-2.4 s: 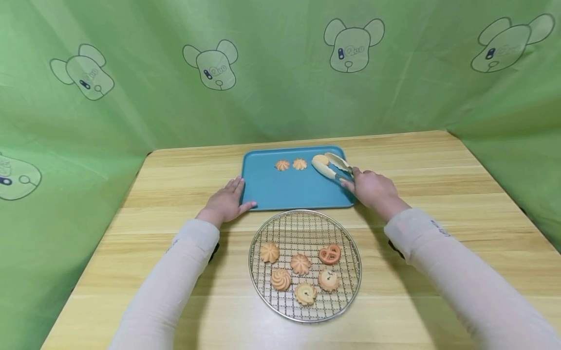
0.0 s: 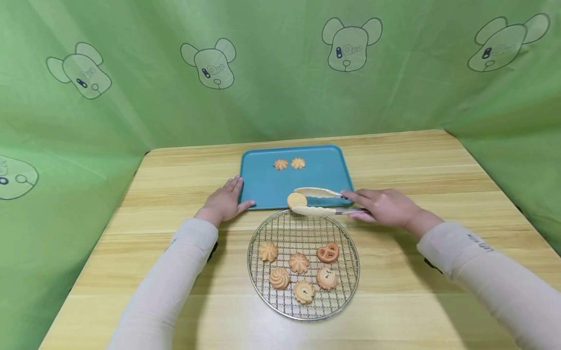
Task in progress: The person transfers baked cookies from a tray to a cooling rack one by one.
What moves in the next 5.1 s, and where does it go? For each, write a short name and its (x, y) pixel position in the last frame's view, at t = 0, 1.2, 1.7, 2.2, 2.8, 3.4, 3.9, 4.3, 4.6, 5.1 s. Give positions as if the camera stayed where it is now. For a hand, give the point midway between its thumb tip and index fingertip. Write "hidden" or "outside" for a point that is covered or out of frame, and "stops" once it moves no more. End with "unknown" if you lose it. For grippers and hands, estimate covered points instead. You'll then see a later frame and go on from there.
metal tongs with cream tips: (337, 202) (324, 219) (323, 221) (325, 219) (323, 211) (321, 191) (323, 180) (322, 178) stops
round flat patterned cookie: (297, 201) (286, 227) (283, 231) stops
right hand: (359, 204) (346, 218) (343, 220) (345, 217) (342, 209) (340, 189) (343, 180) (341, 177) stops

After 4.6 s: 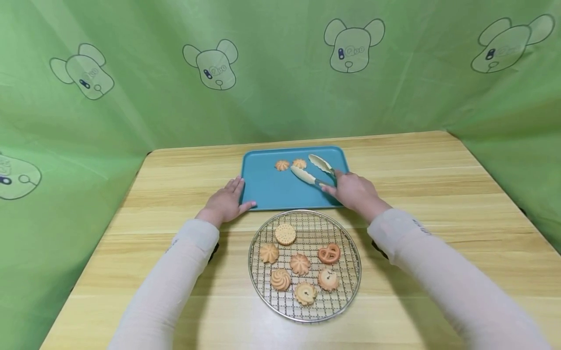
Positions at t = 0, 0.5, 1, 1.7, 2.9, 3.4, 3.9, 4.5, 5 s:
metal tongs with cream tips: (323, 177) (323, 175) (322, 175) (325, 173) (342, 192) (345, 202) (349, 213) (350, 220) (353, 223)
golden star-shaped cookie: (300, 163) (300, 163) (300, 163) (300, 159) (303, 182) (303, 199) (305, 217) (308, 230) (307, 236)
right hand: (342, 177) (342, 176) (341, 175) (343, 174) (364, 193) (368, 203) (371, 212) (372, 218) (374, 220)

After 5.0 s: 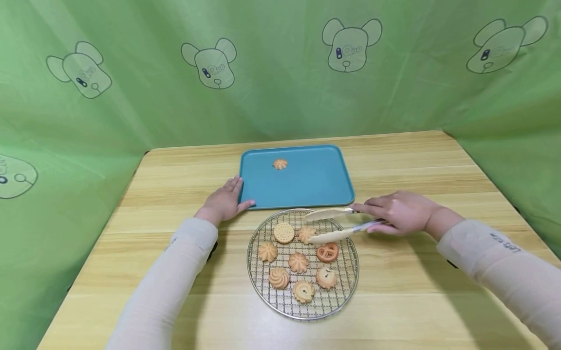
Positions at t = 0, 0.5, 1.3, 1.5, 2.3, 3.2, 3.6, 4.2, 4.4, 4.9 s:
metal tongs with cream tips: (352, 221) (347, 216) (327, 202) (322, 197) (310, 178) (302, 171) (300, 172) (300, 172) (301, 171) (306, 169)
right hand: (372, 218) (367, 212) (346, 201) (340, 196) (330, 177) (321, 172) (318, 173) (318, 174) (320, 174) (325, 171)

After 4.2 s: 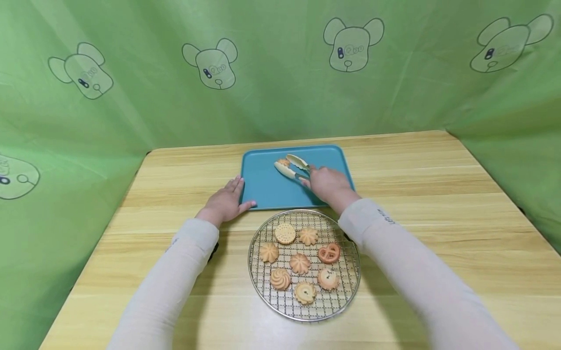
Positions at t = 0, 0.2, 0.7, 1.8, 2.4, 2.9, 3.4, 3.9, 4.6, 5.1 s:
metal tongs with cream tips: (302, 172) (303, 172) (308, 169) (328, 179) (342, 192) (351, 200) (365, 207) (375, 216) (376, 222) (375, 223)
orange-brown star-shaped cookie: (283, 163) (284, 163) (285, 158) (292, 167) (303, 182) (309, 194) (320, 205) (328, 217) (331, 229) (328, 233)
right hand: (320, 174) (321, 174) (326, 171) (350, 181) (364, 193) (374, 200) (386, 209) (397, 215) (400, 222) (399, 222)

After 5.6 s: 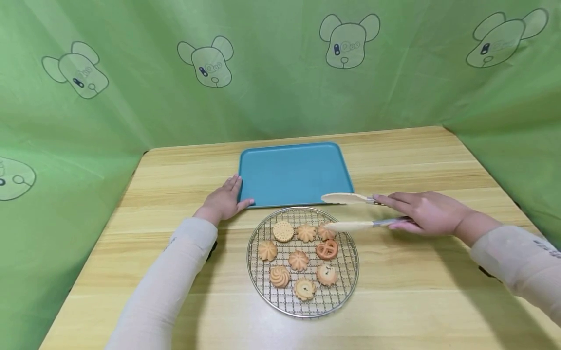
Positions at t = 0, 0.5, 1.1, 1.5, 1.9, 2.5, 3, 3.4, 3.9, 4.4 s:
metal tongs with cream tips: (369, 212) (365, 202) (361, 189) (357, 182) (356, 177) (362, 166) (369, 163) (374, 163) (376, 167) hidden
right hand: (393, 212) (389, 203) (382, 190) (377, 182) (375, 176) (380, 166) (386, 162) (390, 161) (392, 166) unknown

